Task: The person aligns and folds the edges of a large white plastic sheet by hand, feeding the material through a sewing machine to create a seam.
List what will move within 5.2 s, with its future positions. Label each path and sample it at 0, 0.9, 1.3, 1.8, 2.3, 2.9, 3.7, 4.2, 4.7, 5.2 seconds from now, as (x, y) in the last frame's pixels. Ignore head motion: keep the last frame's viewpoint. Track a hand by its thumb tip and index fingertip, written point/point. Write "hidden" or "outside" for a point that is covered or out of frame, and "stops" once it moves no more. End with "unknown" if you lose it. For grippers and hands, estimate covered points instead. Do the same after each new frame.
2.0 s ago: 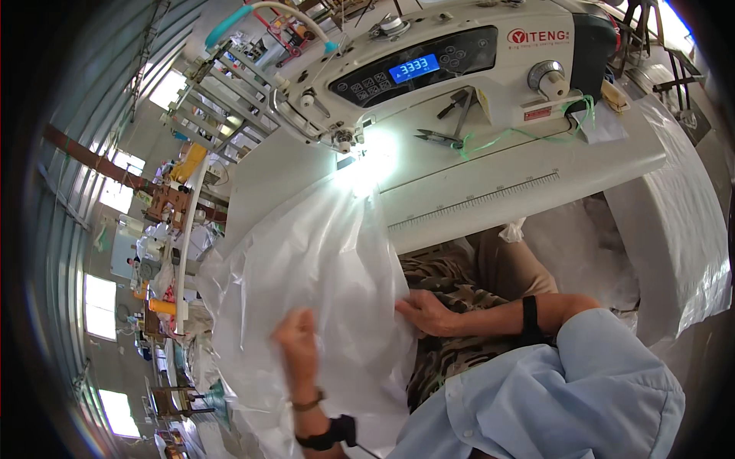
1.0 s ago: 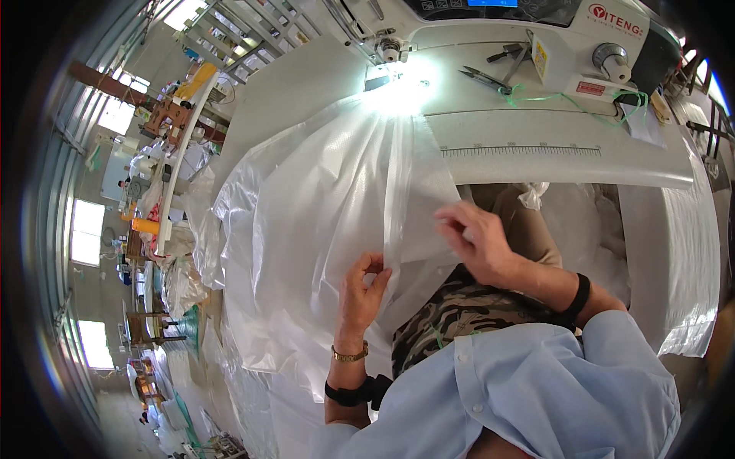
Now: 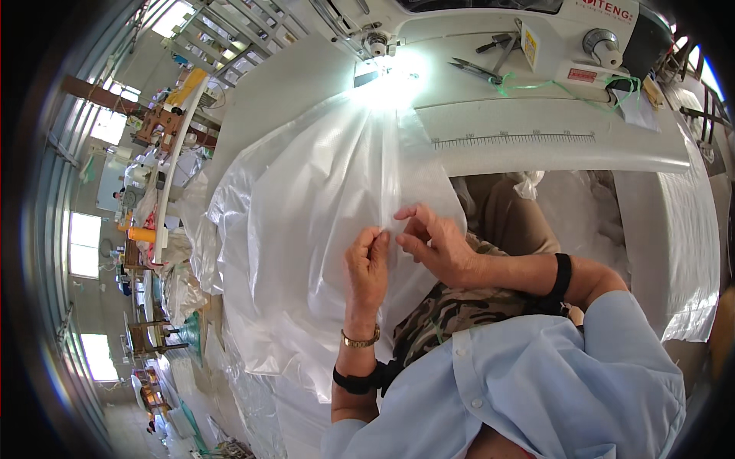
large white plastic sheet: (324, 229) (326, 235) (324, 238) (323, 241) (327, 240) (325, 231) (329, 228) (319, 223) (321, 221) (312, 216)
left hand: (385, 229)/(384, 241) (380, 221)/(378, 231) (383, 228)/(382, 233) (393, 225)/(396, 231) (407, 229)/(407, 233) (364, 218)/(365, 220) (426, 226)/(420, 229) (413, 228)/(406, 230) (335, 117)/(330, 105) (401, 105)/(383, 104)
right hand: (400, 236)/(403, 227) (424, 226)/(427, 227) (423, 226)/(425, 228) (410, 242)/(421, 232) (421, 245)/(422, 242) (400, 213)/(399, 197) (436, 260)/(447, 256) (428, 209)/(418, 193) (429, 201)/(424, 194) (420, 202)/(415, 197)

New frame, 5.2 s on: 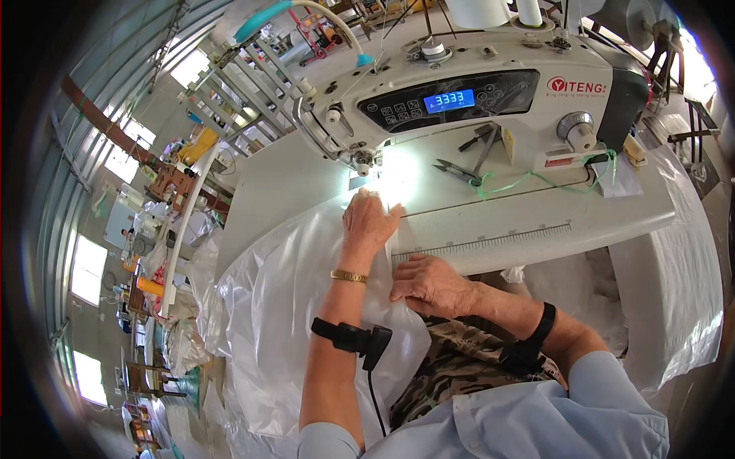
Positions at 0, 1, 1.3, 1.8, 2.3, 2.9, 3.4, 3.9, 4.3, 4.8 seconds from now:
large white plastic sheet: (312, 310) (309, 314) (309, 315) (311, 316) (312, 315) (316, 314) (318, 318) (319, 309) (317, 318) (331, 328)
left hand: (392, 207)/(377, 204) (384, 208)/(386, 203) (383, 208)/(390, 203) (390, 218)/(389, 210) (388, 214)/(382, 196) (387, 212)/(386, 209) (384, 212)/(379, 198) (384, 203)/(380, 197) (381, 205)/(375, 196) (411, 356)/(398, 349)
right hand: (407, 301)/(402, 298) (393, 193)/(391, 180) (390, 188)/(389, 188) (389, 190)/(396, 192) (391, 192)/(392, 189) (404, 198)/(397, 194) (401, 197)/(398, 192) (401, 194)/(401, 192) (395, 218)/(392, 201) (439, 336)/(436, 329)

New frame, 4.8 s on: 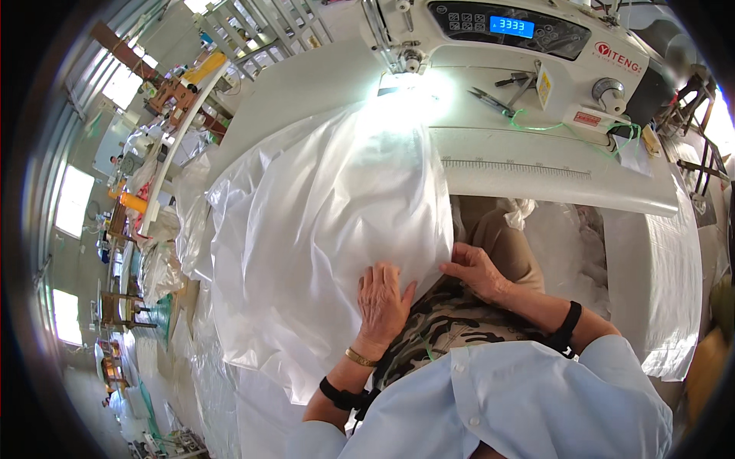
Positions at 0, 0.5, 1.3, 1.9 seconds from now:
large white plastic sheet: (327, 241) (327, 248) (331, 255) (336, 253)
left hand: (410, 283)/(399, 271) (410, 293)/(405, 289) (405, 289)/(397, 288) (396, 286)/(392, 281)
right hand: (441, 266)/(437, 259) (434, 276)/(434, 276) (448, 277)/(455, 269) (419, 305)/(428, 293)

